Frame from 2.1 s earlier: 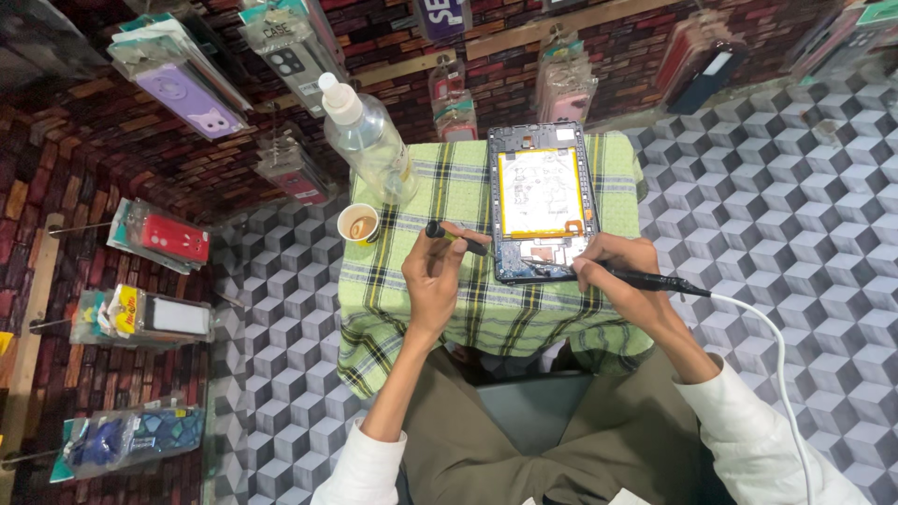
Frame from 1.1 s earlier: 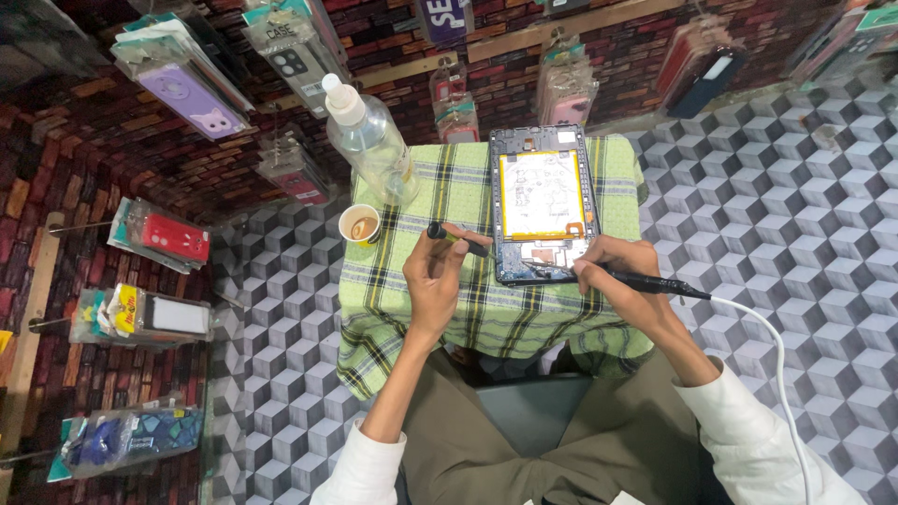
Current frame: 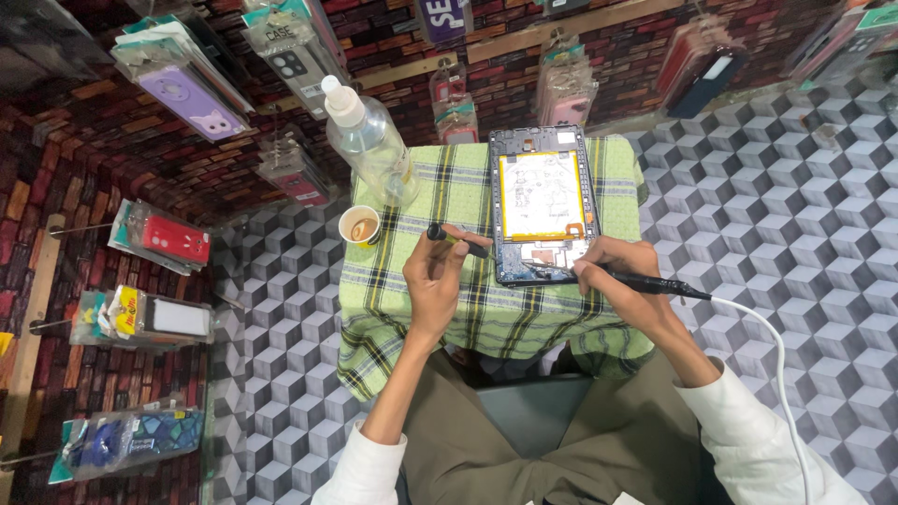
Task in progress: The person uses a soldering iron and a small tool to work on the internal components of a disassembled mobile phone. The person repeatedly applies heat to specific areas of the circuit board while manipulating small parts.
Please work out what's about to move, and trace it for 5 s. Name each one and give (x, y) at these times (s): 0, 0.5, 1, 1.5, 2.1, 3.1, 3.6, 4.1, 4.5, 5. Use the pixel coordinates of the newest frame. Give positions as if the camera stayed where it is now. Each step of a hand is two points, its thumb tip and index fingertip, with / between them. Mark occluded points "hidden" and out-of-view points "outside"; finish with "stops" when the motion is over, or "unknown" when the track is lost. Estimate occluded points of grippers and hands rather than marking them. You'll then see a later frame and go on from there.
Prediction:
small black and green screwdriver: (453, 240) (425, 273) hidden hidden hidden (452, 244) (458, 243) stops
left hand: (465, 244)/(465, 234) (443, 264)/(454, 262) (419, 379)/(426, 363) (395, 476)/(392, 447) (350, 500)/(349, 450) (467, 246)/(469, 237) (475, 245)/(473, 232) stops

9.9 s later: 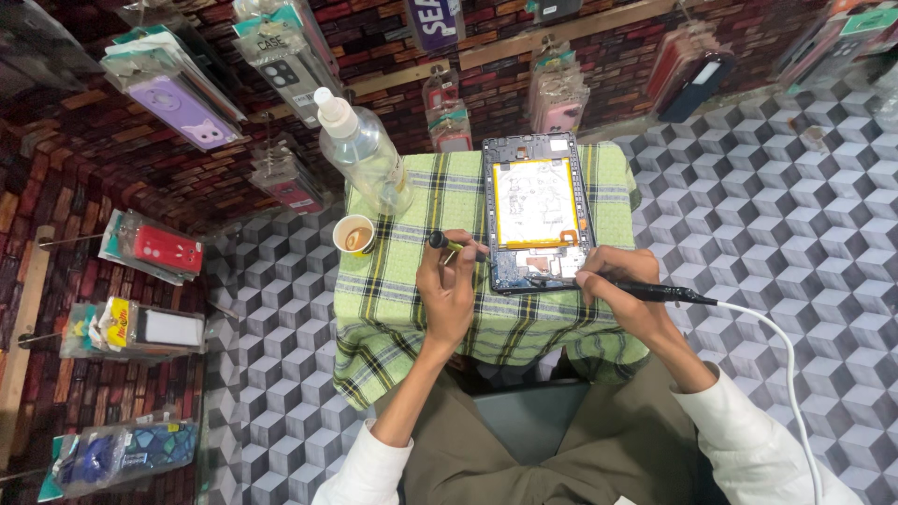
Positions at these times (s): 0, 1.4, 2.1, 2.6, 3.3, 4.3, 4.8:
right hand: (584, 276)/(585, 285) (576, 274)/(577, 262) (576, 274)/(578, 262) (576, 275)/(577, 263) (577, 273)/(576, 268) stops

